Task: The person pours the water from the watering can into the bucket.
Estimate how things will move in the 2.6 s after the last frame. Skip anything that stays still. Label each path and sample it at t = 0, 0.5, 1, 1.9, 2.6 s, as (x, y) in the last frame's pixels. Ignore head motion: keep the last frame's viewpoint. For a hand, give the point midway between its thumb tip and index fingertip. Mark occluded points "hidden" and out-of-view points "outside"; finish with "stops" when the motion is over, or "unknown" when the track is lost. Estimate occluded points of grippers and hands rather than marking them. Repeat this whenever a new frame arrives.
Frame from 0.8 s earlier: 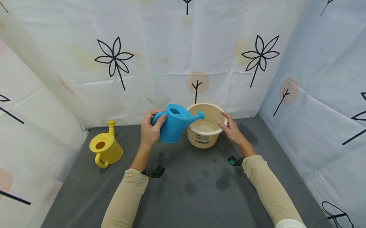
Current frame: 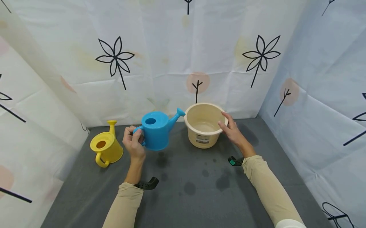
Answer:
blue watering can: (156, 132) (150, 135) (149, 137) stops
left hand: (136, 132) (136, 133) (137, 134) (136, 140) (140, 145)

